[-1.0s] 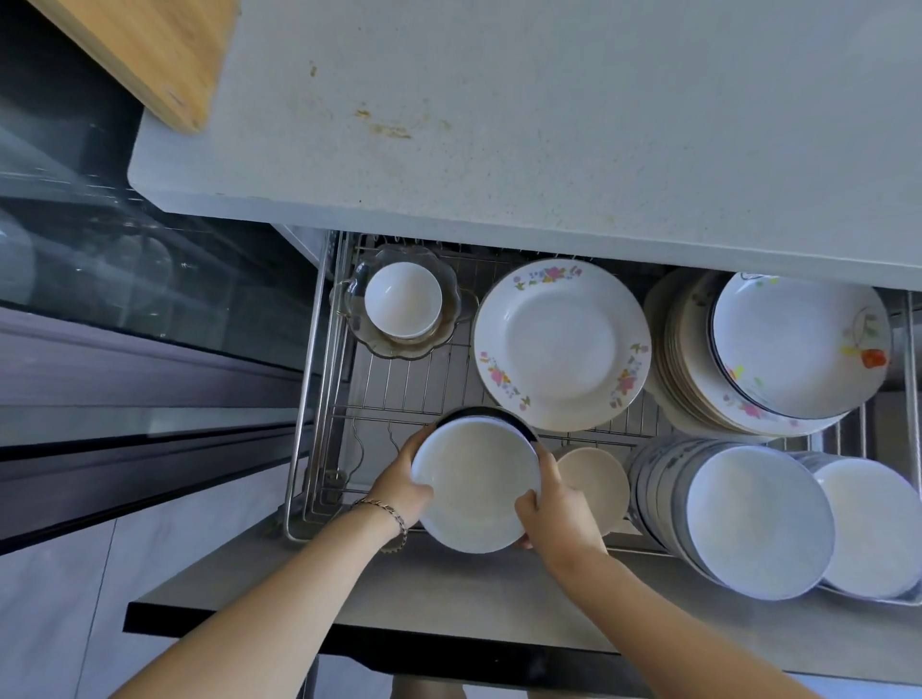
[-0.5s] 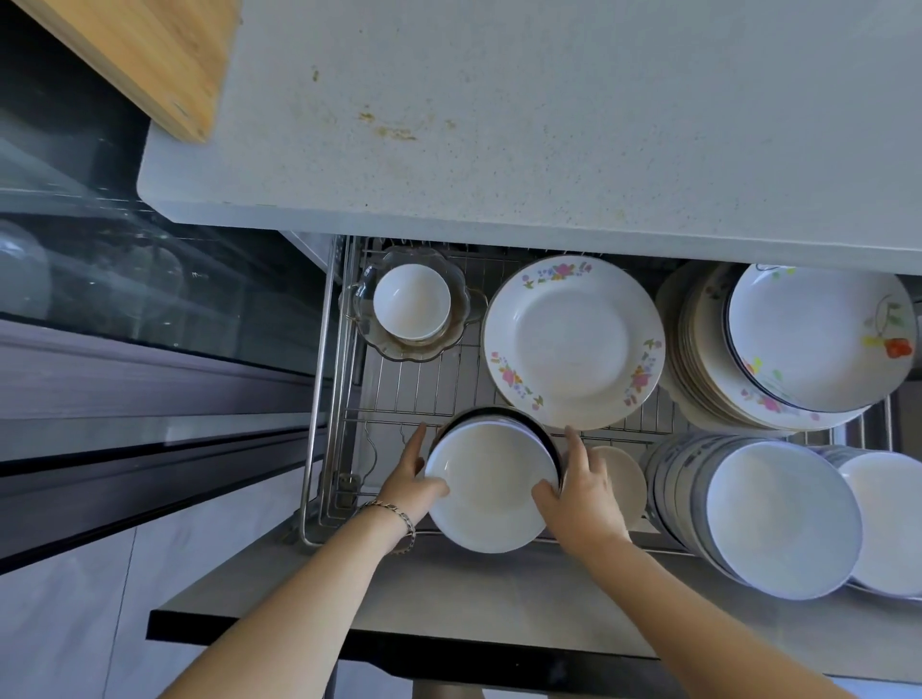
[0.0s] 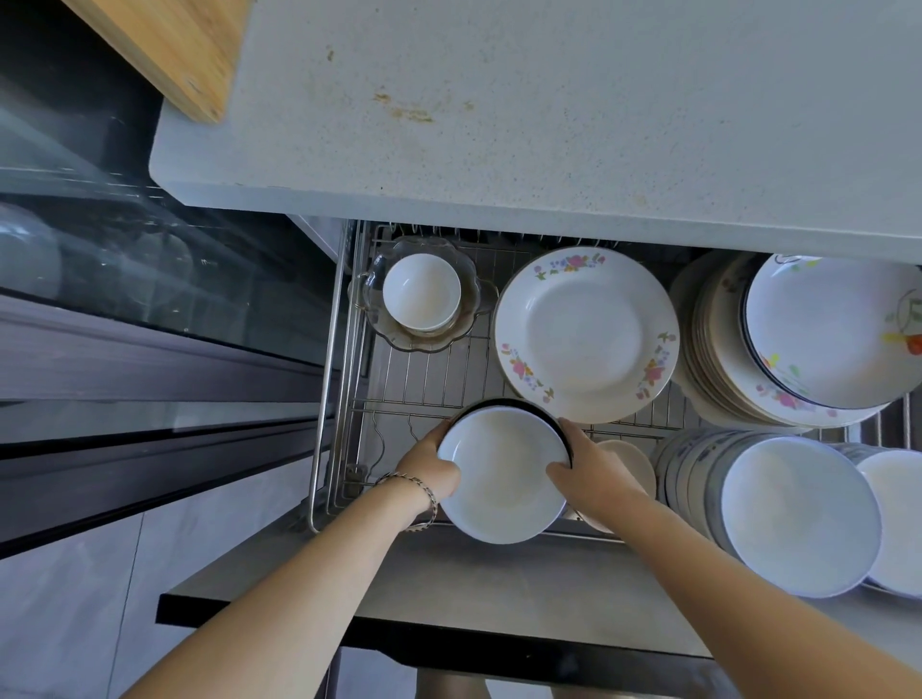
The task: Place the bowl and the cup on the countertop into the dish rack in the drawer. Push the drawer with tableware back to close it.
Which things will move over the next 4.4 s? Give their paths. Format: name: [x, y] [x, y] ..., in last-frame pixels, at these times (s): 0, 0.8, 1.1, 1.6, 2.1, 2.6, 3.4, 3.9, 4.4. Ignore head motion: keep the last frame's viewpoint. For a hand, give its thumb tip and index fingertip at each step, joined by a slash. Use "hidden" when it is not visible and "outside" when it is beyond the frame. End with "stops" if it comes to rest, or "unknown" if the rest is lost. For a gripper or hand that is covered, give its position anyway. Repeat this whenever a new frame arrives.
stack of white bowls: [501, 473] [505, 468] [506, 471] [513, 472] [521, 471] [517, 471] [514, 476] [504, 461] [538, 536]
left hand: [441, 476]/[464, 417] [469, 462]/[463, 426] [438, 436]/[446, 444] [415, 407]/[450, 433] [466, 411]/[480, 459] [456, 391]/[472, 425] [475, 483]/[445, 447] [447, 474]/[450, 444] [530, 562]/[538, 540]
right hand: [556, 463]/[547, 421] [541, 461]/[547, 422] [555, 439]/[554, 436] [561, 437]/[520, 413] [575, 436]/[553, 435] [562, 419]/[556, 427] [724, 533]/[692, 541] [682, 577]/[655, 568] [813, 665]/[795, 697]

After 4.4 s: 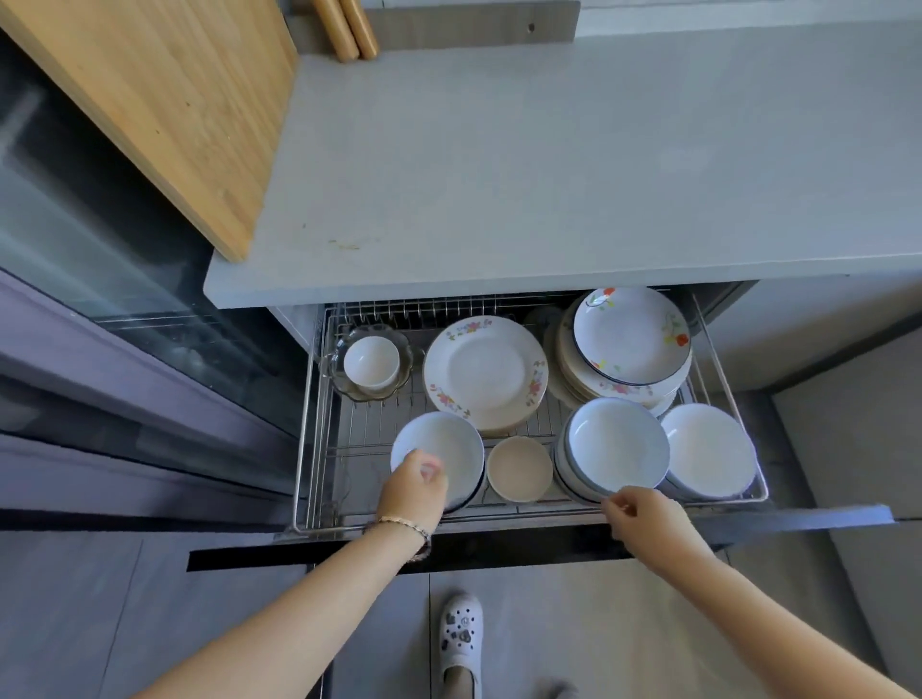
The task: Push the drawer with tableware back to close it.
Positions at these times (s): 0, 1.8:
drawer with wire dish rack: [526, 432] [523, 357]
left hand: [435, 472]/[442, 465] [480, 335]/[484, 351]
right hand: [609, 504]/[605, 528] [637, 324]/[637, 328]

